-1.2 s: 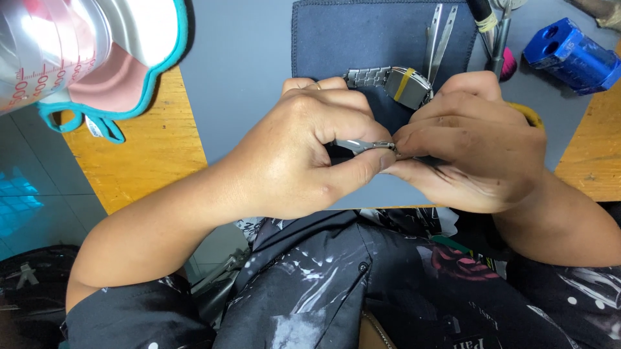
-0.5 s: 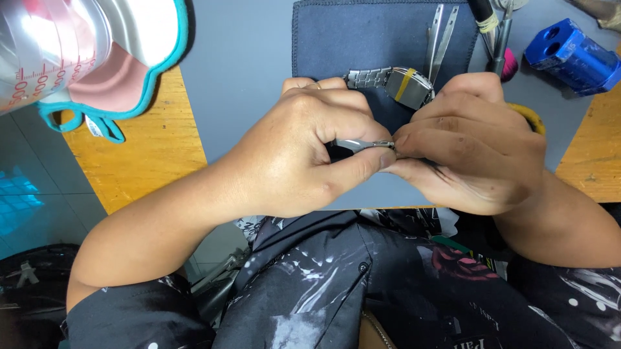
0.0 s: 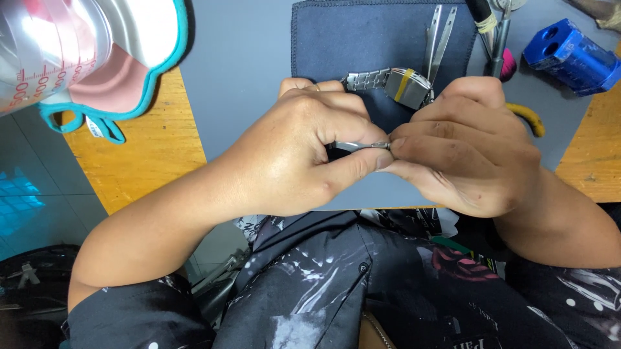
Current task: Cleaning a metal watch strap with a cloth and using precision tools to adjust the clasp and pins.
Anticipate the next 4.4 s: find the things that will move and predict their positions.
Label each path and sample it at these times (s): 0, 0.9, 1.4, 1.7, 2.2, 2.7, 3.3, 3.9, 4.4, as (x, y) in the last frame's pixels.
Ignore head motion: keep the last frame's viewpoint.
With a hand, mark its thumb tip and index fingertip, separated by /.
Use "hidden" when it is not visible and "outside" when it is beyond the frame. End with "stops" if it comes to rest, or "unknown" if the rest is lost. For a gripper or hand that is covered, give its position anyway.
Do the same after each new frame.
silver metal-strap wristwatch: (398, 90) (450, 116) (403, 145) (405, 151) (421, 96) (396, 85) (406, 58) (426, 71) (398, 59)
left hand: (388, 158)/(389, 166) (393, 136)/(407, 108) (391, 176)/(414, 60) (394, 160)/(418, 101) (413, 180)/(419, 95) (390, 104)/(406, 42) (398, 60)/(428, 24) (434, 79)/(435, 51) (403, 20)/(395, 39)
right hand: (377, 155)/(399, 148) (518, 152)/(537, 94) (406, 159)/(418, 138) (406, 179)/(424, 129) (441, 186)/(426, 163) (408, 138)/(455, 121) (414, 107)/(430, 71) (426, 73)/(451, 116) (412, 76)/(375, 88)

